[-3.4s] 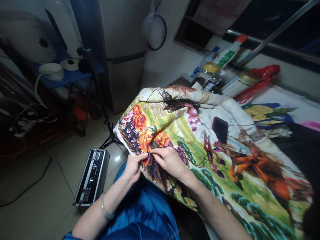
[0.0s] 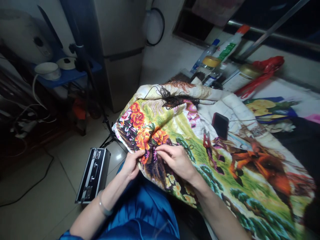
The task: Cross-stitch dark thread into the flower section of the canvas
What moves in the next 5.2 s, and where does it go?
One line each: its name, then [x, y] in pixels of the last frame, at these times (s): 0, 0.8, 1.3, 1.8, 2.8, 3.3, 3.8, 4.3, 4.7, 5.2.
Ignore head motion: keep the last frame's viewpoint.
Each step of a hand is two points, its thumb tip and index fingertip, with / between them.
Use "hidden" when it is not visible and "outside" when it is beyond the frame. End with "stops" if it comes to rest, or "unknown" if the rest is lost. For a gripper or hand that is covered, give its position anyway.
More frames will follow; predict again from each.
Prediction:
needle with dark thread: [154, 150] [149, 150] [147, 146] [149, 147] [148, 147] [147, 146] [147, 146] [147, 147] [147, 147] [151, 168]
right hand: [158, 150]/[152, 150] [152, 152]/[150, 154] [148, 143]/[151, 146] [151, 144]/[153, 148] [147, 145]/[149, 147] [147, 143]/[147, 147] [146, 143]/[147, 146] [146, 145]/[148, 148] [149, 145]/[148, 148] [164, 165]/[161, 169]

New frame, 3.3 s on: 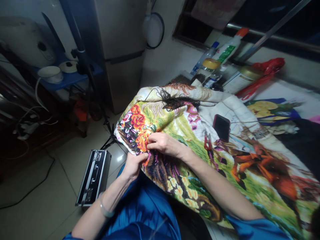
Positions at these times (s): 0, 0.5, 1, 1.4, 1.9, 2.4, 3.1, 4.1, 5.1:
needle with dark thread: [147, 149] [147, 148] [148, 149] [147, 149] [151, 171] [159, 173] [171, 177] [149, 153] [150, 150]
right hand: [147, 145]/[147, 149] [146, 145]/[147, 148] [147, 147]/[148, 150] [149, 147]/[148, 151] [164, 168]/[161, 172] unknown

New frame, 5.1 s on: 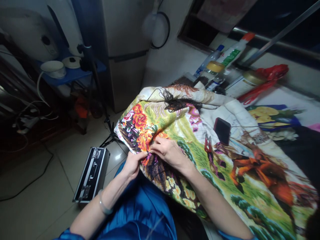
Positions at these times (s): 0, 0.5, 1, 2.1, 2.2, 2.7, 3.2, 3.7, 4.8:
needle with dark thread: [150, 150] [145, 155] [225, 139] [158, 152] [151, 156] [149, 157] stops
right hand: [150, 148]/[151, 151] [149, 156]/[146, 161] [204, 132]/[200, 133] [162, 153]/[157, 149] [153, 157]/[150, 157] [151, 157]/[147, 159] stops

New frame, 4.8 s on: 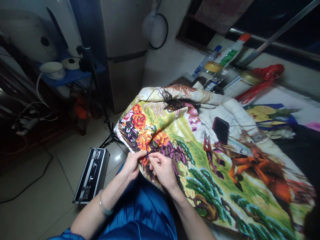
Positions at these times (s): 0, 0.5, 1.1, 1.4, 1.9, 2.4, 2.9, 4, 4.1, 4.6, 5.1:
needle with dark thread: [148, 156] [149, 155] [149, 155] [149, 155] [149, 155] [153, 156] [155, 157] [148, 156] stops
right hand: [149, 156]/[147, 159] [150, 155]/[148, 159] [151, 155]/[148, 158] [152, 155]/[147, 155] [158, 151]/[155, 154] unknown

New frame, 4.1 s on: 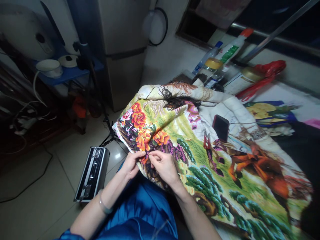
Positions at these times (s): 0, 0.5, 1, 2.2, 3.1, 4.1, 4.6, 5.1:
needle with dark thread: [149, 155] [148, 154] [148, 153] [146, 151] [251, 148] [150, 153] stops
right hand: [150, 155]/[147, 158] [150, 154]/[148, 158] [149, 153]/[147, 157] [148, 150]/[143, 149] [247, 141]/[250, 147] [152, 153]/[146, 154] stops

